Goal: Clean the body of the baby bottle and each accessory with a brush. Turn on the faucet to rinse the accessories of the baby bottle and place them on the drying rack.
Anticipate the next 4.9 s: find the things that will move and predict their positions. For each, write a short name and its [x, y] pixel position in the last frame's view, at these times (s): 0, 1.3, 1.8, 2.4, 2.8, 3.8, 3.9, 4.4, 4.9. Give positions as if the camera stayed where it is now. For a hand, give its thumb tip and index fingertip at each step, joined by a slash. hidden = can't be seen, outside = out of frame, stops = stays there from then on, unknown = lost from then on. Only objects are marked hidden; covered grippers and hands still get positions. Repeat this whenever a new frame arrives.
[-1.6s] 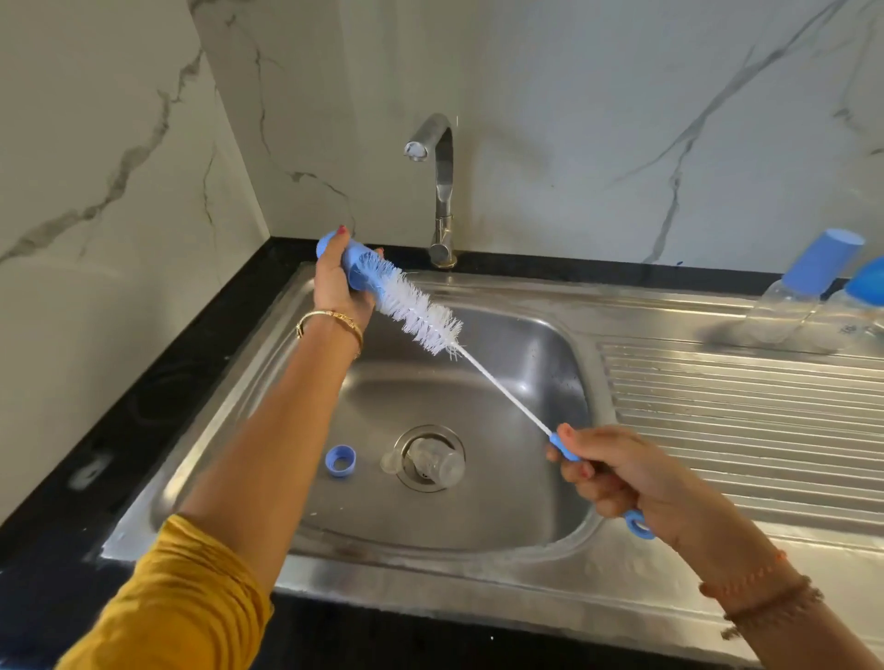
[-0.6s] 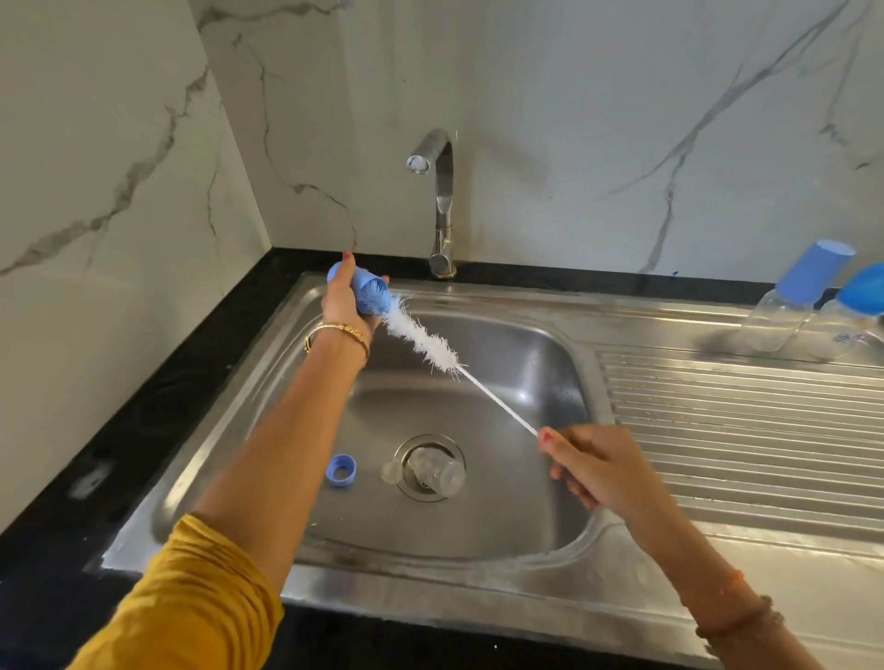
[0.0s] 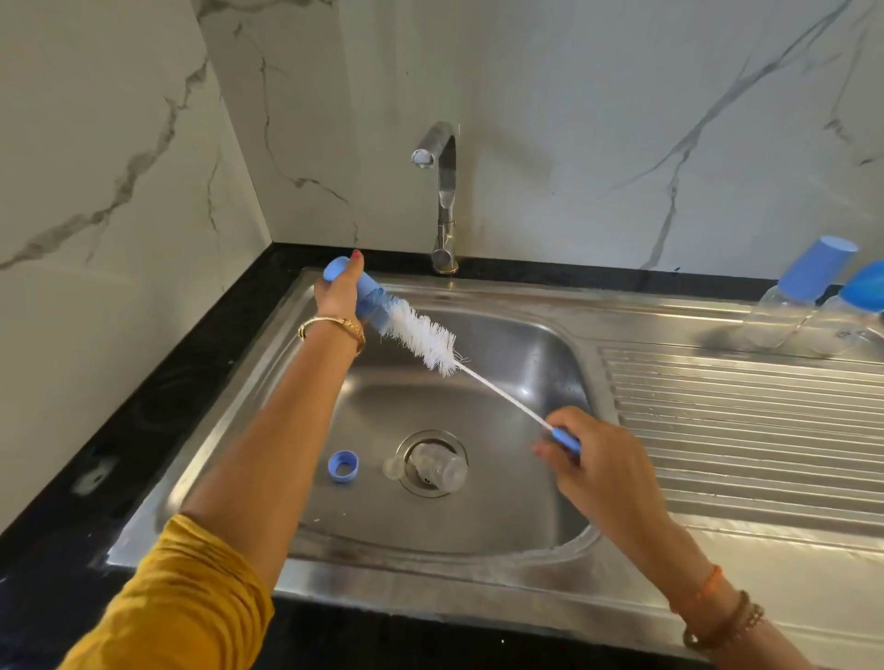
blue and white bottle brush: [483, 381] [506, 383] [591, 359] [663, 385] [659, 391] [667, 388] stops
blue bottle cap: [354, 285] [364, 307] [443, 325] [495, 347] [500, 351] [499, 449] [493, 451] [478, 455] [478, 455]
left hand: [361, 255]/[342, 274] [358, 273]/[360, 292] [436, 296]/[433, 314] [493, 326]/[483, 341] [498, 333]/[493, 346] [427, 421]/[425, 430] [422, 431]/[422, 437] [406, 400]/[406, 398] [428, 286]/[422, 288]
right hand: [543, 440]/[550, 438] [554, 435]/[550, 475] [622, 410]/[614, 431] [678, 428]/[662, 439] [670, 430]/[677, 437] [489, 462]/[495, 442] [481, 466]/[490, 440] [449, 461]/[458, 417] [431, 462]/[444, 428]

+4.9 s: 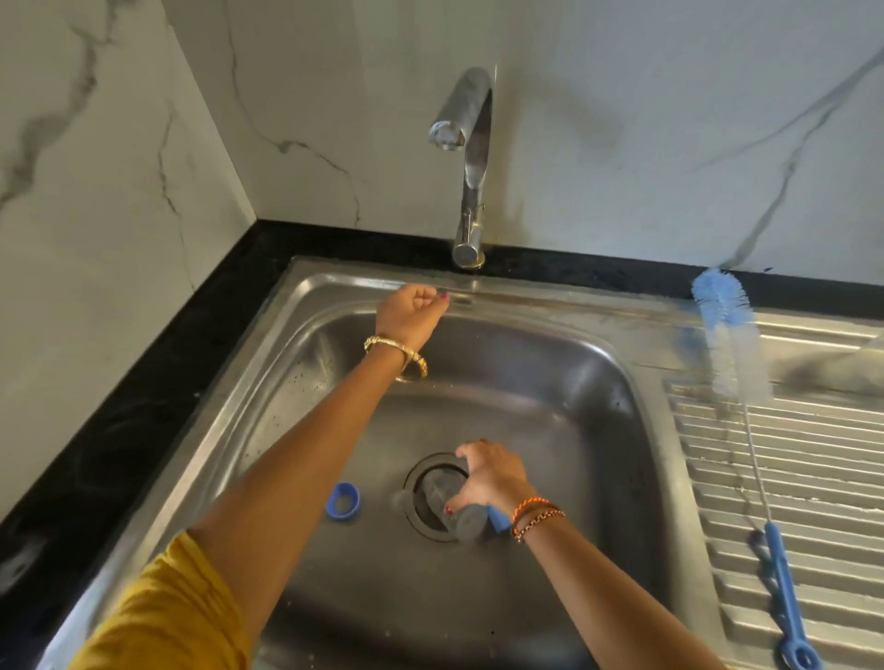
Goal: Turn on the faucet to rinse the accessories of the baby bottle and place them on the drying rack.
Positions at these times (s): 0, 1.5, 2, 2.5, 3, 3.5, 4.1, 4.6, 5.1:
clear baby bottle body: [454, 503] [443, 493] [442, 495] [442, 484] [452, 426] [445, 387] [441, 364] [438, 355] [446, 337]
left hand: [446, 294]/[438, 293] [477, 222]/[457, 240] [477, 224]/[459, 240] [476, 223]/[465, 240] [475, 222]/[457, 239] [421, 323]/[424, 328] [430, 342]/[435, 347] [450, 342]/[430, 327] [404, 309]/[438, 339]
right hand: [444, 507]/[460, 457] [431, 510]/[457, 462] [431, 510]/[458, 461] [426, 498]/[454, 455] [433, 434]/[460, 406] [421, 404]/[453, 362] [421, 354]/[438, 353] [448, 334]/[447, 346] [466, 307]/[473, 308]

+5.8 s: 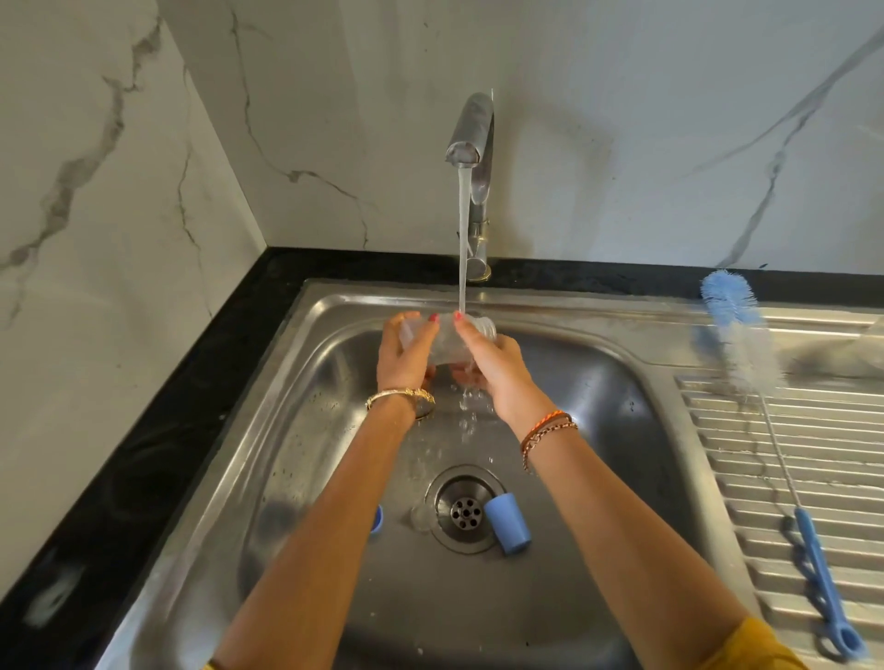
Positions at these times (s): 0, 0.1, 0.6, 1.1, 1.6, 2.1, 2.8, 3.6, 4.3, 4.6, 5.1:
clear baby bottle body: [446, 340] [443, 344] [457, 345] [457, 333] [466, 323] [439, 331] [448, 320] [434, 298] [480, 340] [510, 339] [565, 477]
left hand: [432, 310]/[419, 311] [425, 319]/[418, 315] [430, 322]/[443, 337] [442, 337]/[466, 330] [477, 325]/[465, 300] [423, 331]/[417, 322] [434, 314]/[423, 309] [446, 319]/[419, 253] [449, 331]/[461, 309] [466, 384]/[473, 370] [451, 455]/[454, 440]
right hand: [454, 310]/[463, 334] [455, 312]/[458, 344] [485, 309]/[482, 307] [437, 337]/[451, 292] [487, 323]/[471, 315] [446, 315]/[449, 305] [472, 302]/[465, 288] [410, 351]/[420, 308] [448, 345]/[481, 285] [480, 348]/[516, 278] [540, 463]/[555, 436]

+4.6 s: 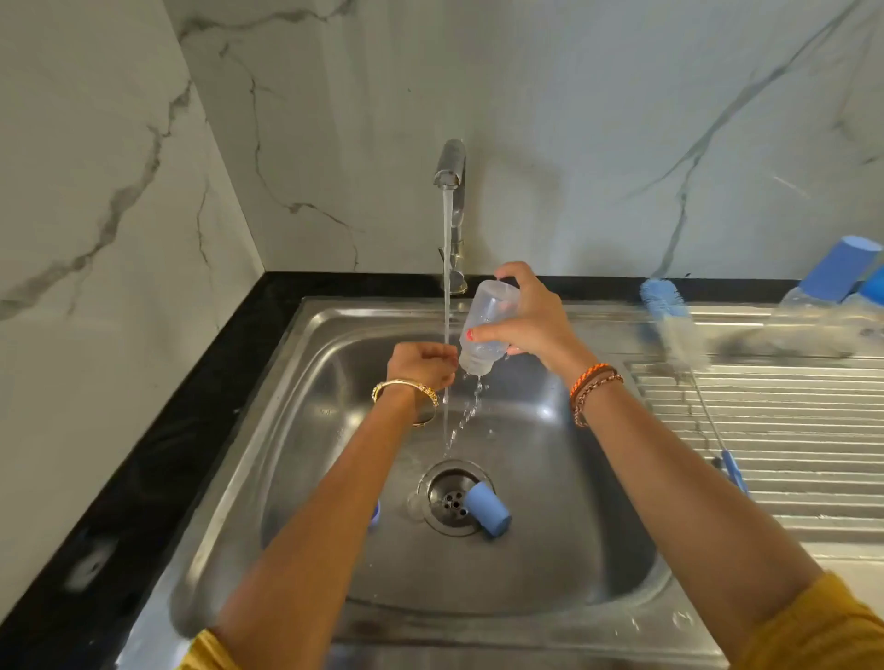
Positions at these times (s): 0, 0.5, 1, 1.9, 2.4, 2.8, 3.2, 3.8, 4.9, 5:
clear baby bottle body: [488, 326] [540, 440] [562, 430] outside outside outside outside hidden hidden hidden
blue screw ring: [374, 512] [374, 512] [374, 512] [374, 512] [374, 512] [374, 512] [374, 512] [374, 512] [382, 494] [382, 481]
left hand: [453, 370]/[458, 359] [443, 432]/[445, 418] [446, 467]/[450, 460] outside outside outside outside [542, 449]/[537, 446] [378, 506]/[369, 489] [384, 497]/[373, 482]
right hand: [464, 333]/[489, 278] [518, 428]/[529, 409] [537, 419]/[563, 397] outside outside outside outside [602, 440]/[593, 451] [380, 504]/[379, 487] [378, 496]/[379, 476]

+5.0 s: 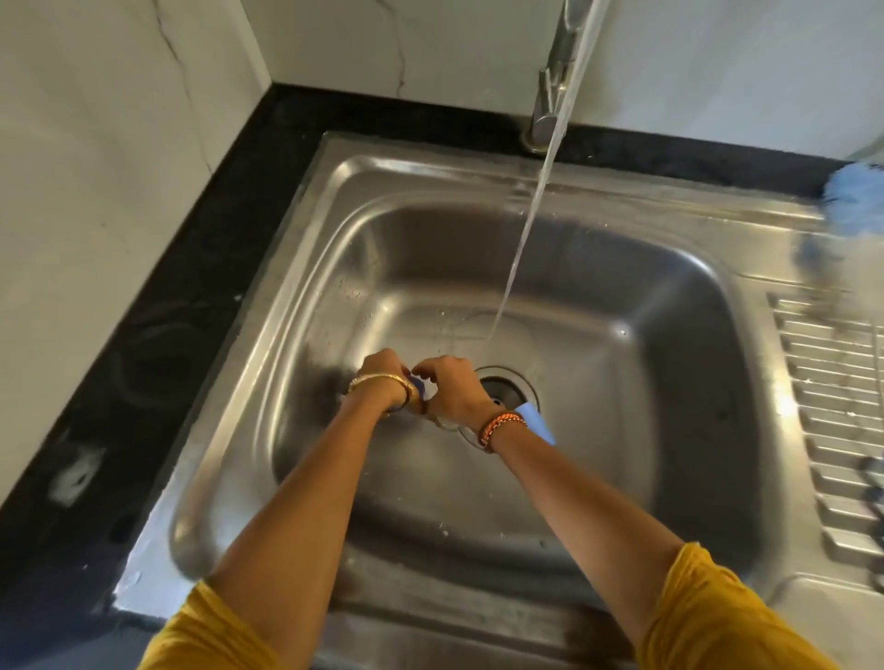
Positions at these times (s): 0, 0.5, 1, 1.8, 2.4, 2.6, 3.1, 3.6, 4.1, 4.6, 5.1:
blue screw ring: [416, 388] [518, 267] [521, 255] [526, 241] [531, 235] [536, 229] [533, 214] [525, 206] [542, 206] [546, 189] [544, 203]
left hand: [416, 402]/[405, 380] [526, 290]/[505, 247] [504, 239]/[519, 248] [505, 216]/[521, 244] [525, 227]/[516, 219] [544, 237]/[522, 210] [536, 239]/[525, 194] [534, 201]/[516, 240] [534, 235]/[523, 190] [541, 173]/[535, 194] [543, 205]/[525, 211]
right hand: [409, 400]/[411, 375] [504, 296]/[518, 261] [512, 273]/[516, 251] [534, 257]/[530, 255] [546, 240]/[520, 224] [542, 252]/[522, 223] [539, 210]/[532, 186] [530, 187]/[513, 213] [526, 229]/[535, 178] [542, 160]/[522, 179] [534, 192]/[526, 195]

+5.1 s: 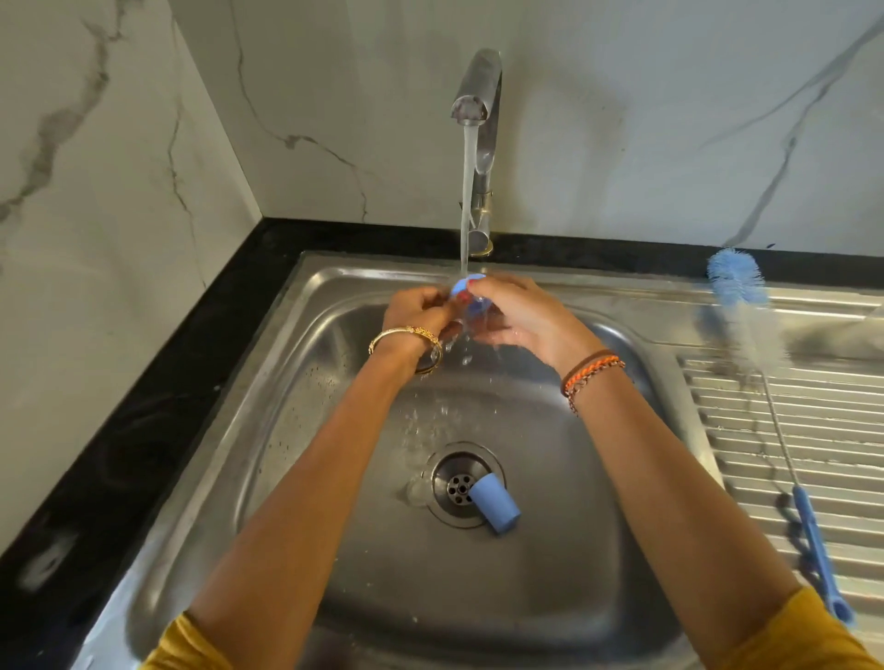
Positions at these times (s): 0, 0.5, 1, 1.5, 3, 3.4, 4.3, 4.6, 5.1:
blue screw ring: [470, 294] [523, 259] [549, 359] [660, 453] outside outside hidden hidden hidden
clear silicone nipple: [417, 492] [417, 492] [417, 492] [417, 492] [417, 492] [419, 490] [424, 487] [459, 387] [460, 328]
left hand: [470, 296]/[461, 301] [460, 317]/[462, 312] [461, 442]/[474, 436] [557, 477]/[565, 471] outside [546, 470]/[537, 451] [404, 464]/[402, 464] [445, 388]/[447, 385] [452, 342]/[451, 330]
right hand: [461, 286]/[457, 289] [519, 268]/[520, 236] [541, 380]/[535, 369] [661, 446]/[659, 436] outside [625, 479]/[609, 482] [417, 482]/[421, 458] [452, 393]/[458, 382] [460, 336]/[460, 342]

